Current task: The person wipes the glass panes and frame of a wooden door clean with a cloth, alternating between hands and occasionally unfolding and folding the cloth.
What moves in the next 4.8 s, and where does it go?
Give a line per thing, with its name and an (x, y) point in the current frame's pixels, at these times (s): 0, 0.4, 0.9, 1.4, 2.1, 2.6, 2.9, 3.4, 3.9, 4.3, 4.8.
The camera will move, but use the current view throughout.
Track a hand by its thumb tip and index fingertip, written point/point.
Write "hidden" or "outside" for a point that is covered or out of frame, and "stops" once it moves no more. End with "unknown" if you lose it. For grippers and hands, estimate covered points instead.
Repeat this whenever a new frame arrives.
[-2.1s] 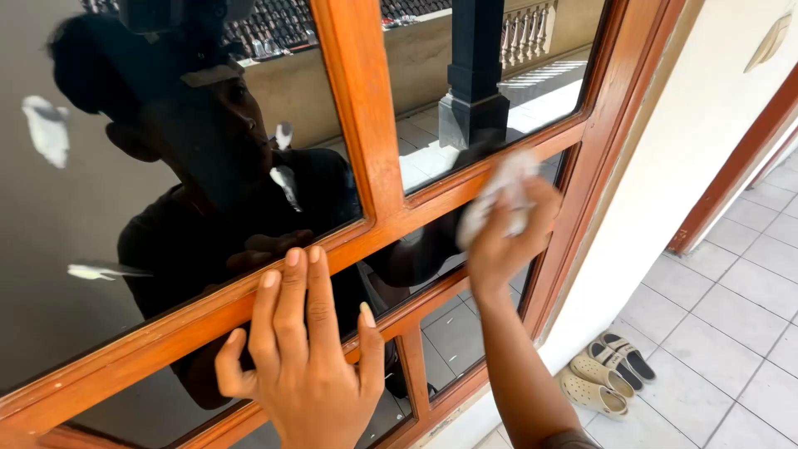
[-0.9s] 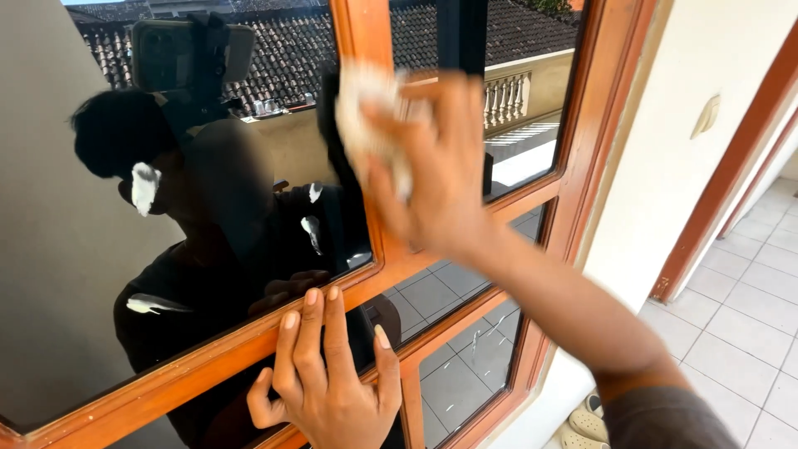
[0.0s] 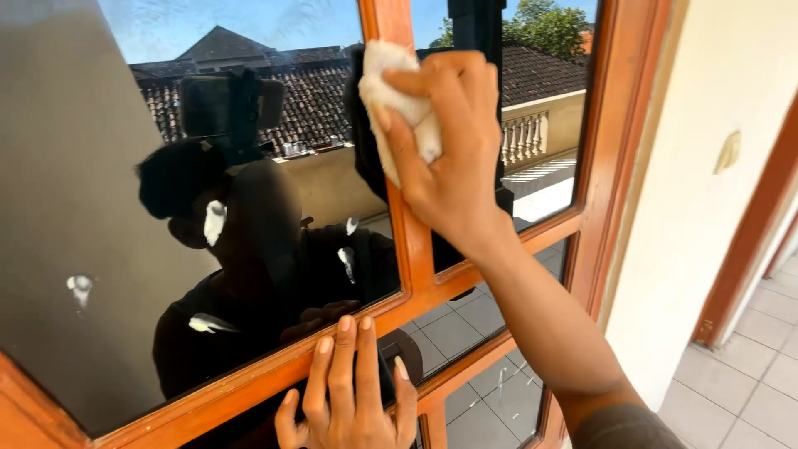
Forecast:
white cleaning cloth: (397, 106) (400, 176) (413, 215) (416, 202) (413, 192) (408, 217) (388, 144) (376, 170) (349, 223) (354, 243) (347, 275)
left hand: (394, 369)/(360, 327) (396, 379)/(363, 332) (399, 384)/(366, 339) (401, 370)/(372, 330) (406, 366)/(369, 332) (402, 363)/(367, 328) (396, 360)/(359, 333) stops
right hand: (388, 115)/(398, 89) (399, 188)/(399, 156) (405, 224)/(407, 193) (409, 213)/(418, 190) (410, 213)/(411, 184) (409, 234)/(406, 203) (411, 165)/(399, 140) (361, 189)/(362, 170) (347, 248)/(335, 238) (354, 269)/(357, 260) (361, 283)/(346, 279)

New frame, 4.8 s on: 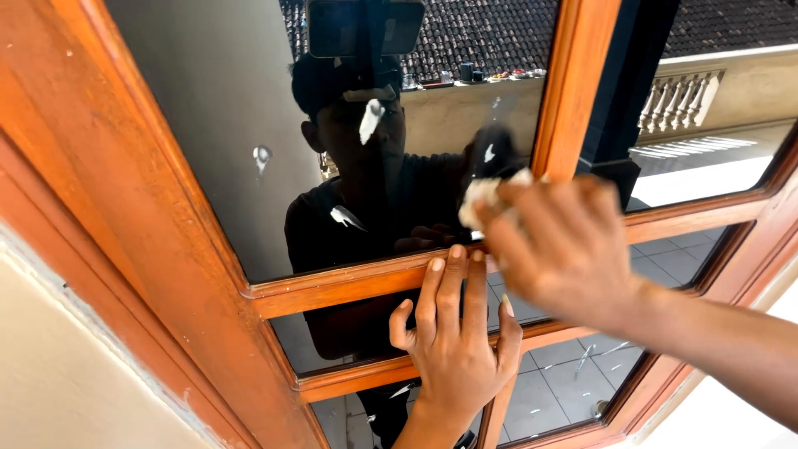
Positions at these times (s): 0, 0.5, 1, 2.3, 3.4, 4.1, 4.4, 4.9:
white cleaning cloth: (493, 202) (527, 121) (496, 191) (529, 232) (582, 400) (604, 401) (575, 388) (439, 95)
left hand: (504, 305)/(477, 260) (506, 308)/(478, 263) (508, 308)/(478, 265) (507, 313)/(482, 263) (572, 357)/(552, 359) (572, 400)/(529, 372) (597, 395)/(540, 347) (471, 98)/(431, 21)
right hand: (504, 214)/(491, 206) (517, 130)/(527, 113) (494, 208)/(511, 214) (519, 231)/(541, 222) (590, 343)/(558, 353) (605, 381)/(581, 350) (581, 372)/(591, 323) (673, 249)/(683, 236)

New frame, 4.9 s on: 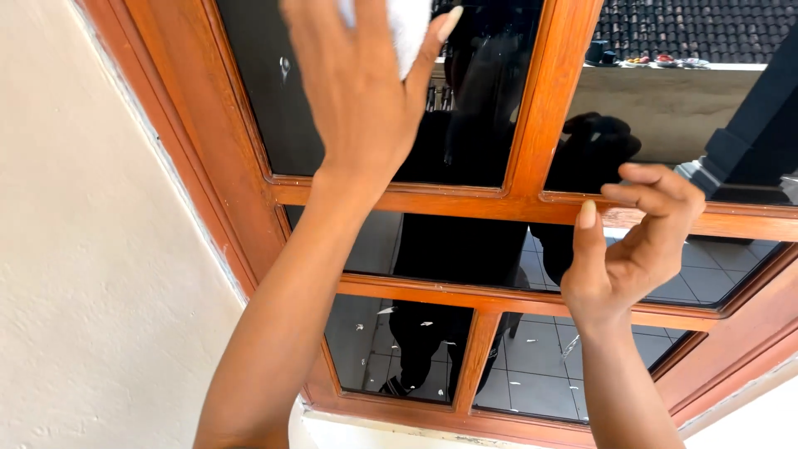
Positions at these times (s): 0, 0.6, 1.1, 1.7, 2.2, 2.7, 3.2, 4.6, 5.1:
white cleaning cloth: (397, 25) (470, 17) outside (482, 138) (456, 124) (407, 43) (370, 85) (481, 111) (483, 83)
left hand: (433, 34)/outside (460, 76)/(491, 26) (444, 43)/outside (469, 152)/(478, 117) (451, 158)/(460, 130) (421, 78)/(435, 38) (375, 122)/(379, 71) (476, 138)/(491, 109) (483, 110)/(494, 78)
right hand: (588, 202)/(607, 195) (547, 182)/(561, 182) (541, 196)/(553, 197) (542, 199)/(555, 201) (537, 196)/(549, 199) (536, 202)/(548, 204) (539, 200)/(551, 203) (543, 208)/(556, 207) (537, 209)/(550, 209)

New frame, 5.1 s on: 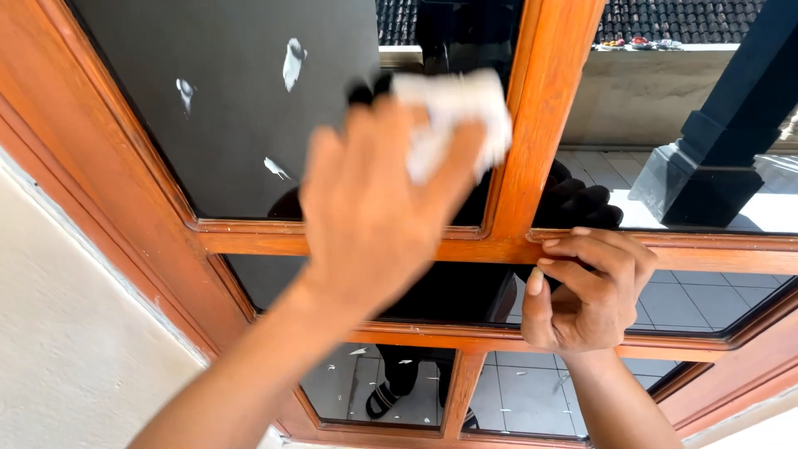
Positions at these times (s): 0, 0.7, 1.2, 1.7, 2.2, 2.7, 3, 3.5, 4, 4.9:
white cleaning cloth: (455, 121) (457, 142) (415, 177) (399, 212) (283, 284) (345, 253) (344, 117) (286, 145) (280, 49) (283, 46)
left hand: (457, 154)/(468, 116) (449, 178)/(477, 139) (396, 201)/(423, 165) (387, 238)/(396, 191) (249, 283)/(275, 238) (207, 285)/(205, 244) (177, 258)/(166, 217) (196, 264)/(196, 227) (200, 269)/(200, 230) (192, 290)/(203, 236)
right hand: (530, 262)/(545, 262) (532, 262)/(549, 266) (533, 261)/(547, 263) (521, 260)/(534, 264) (318, 339)/(333, 273) (341, 265)/(372, 220) (384, 159)/(319, 108) (288, 139)/(255, 132) (280, 74)/(252, 52) (291, 73)/(252, 51)

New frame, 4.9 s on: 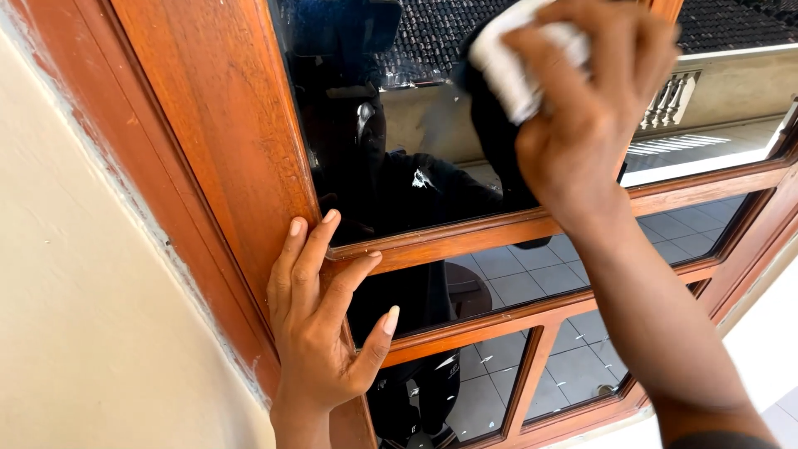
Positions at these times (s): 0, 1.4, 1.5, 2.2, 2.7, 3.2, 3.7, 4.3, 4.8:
white cleaning cloth: (526, 56) (479, 174) (461, 208) (487, 174) (459, 210) (476, 219) (476, 134) (476, 221) (553, 192)
right hand: (515, 79)/(490, 64) (489, 158)/(476, 144) (443, 217)/(424, 199) (433, 206)/(433, 189) (439, 202)/(429, 194) (468, 231)/(437, 218) (484, 149)/(458, 127) (496, 223)/(471, 210) (535, 210)/(527, 188)

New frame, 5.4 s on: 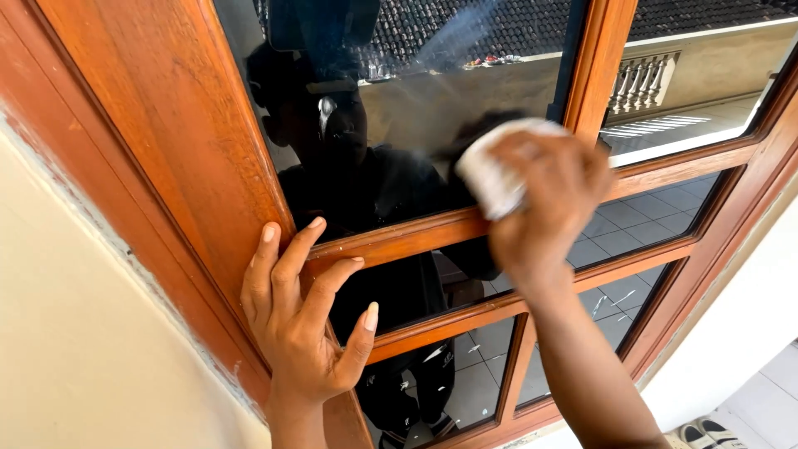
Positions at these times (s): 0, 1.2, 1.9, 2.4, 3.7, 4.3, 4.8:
white cleaning cloth: (505, 165) (507, 125) (616, 326) (636, 347) (483, 409) (524, 249) (352, 70)
left hand: (372, 304)/(359, 265) (374, 309)/(362, 270) (378, 309)/(359, 278) (688, 421)/(605, 320) (489, 426)/(448, 399) outside/(436, 318) (349, 345)/(296, 284)
right hand: (488, 166)/(492, 150) (474, 130)/(490, 114) (630, 323)/(621, 270) (647, 358)/(615, 329) (513, 388)/(531, 347) (524, 263)/(557, 219) (369, 130)/(330, 101)

